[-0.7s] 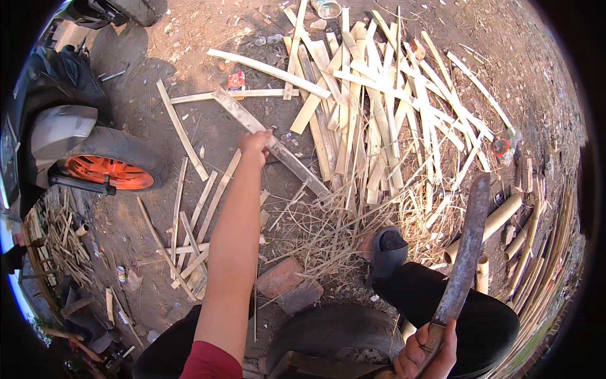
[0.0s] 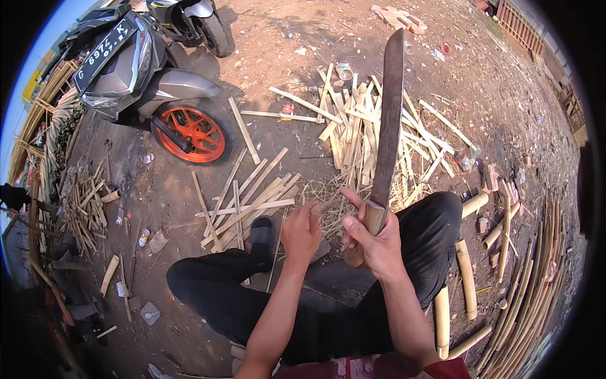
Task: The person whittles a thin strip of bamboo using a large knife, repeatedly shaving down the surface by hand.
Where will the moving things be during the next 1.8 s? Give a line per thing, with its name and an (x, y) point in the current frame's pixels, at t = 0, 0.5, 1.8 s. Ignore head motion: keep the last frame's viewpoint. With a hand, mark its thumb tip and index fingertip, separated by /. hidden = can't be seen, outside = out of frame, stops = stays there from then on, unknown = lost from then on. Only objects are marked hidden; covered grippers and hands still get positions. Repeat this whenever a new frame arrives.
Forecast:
large knife with wooden handle: (386, 152) (342, 164) (299, 212)
flat bamboo strip: (320, 208) (301, 243) (300, 261)
left hand: (313, 214)/(314, 201) (309, 245)/(301, 228) (310, 241)/(307, 232)
right hand: (348, 216)/(360, 221) (316, 236)/(323, 232) (326, 271)/(331, 282)

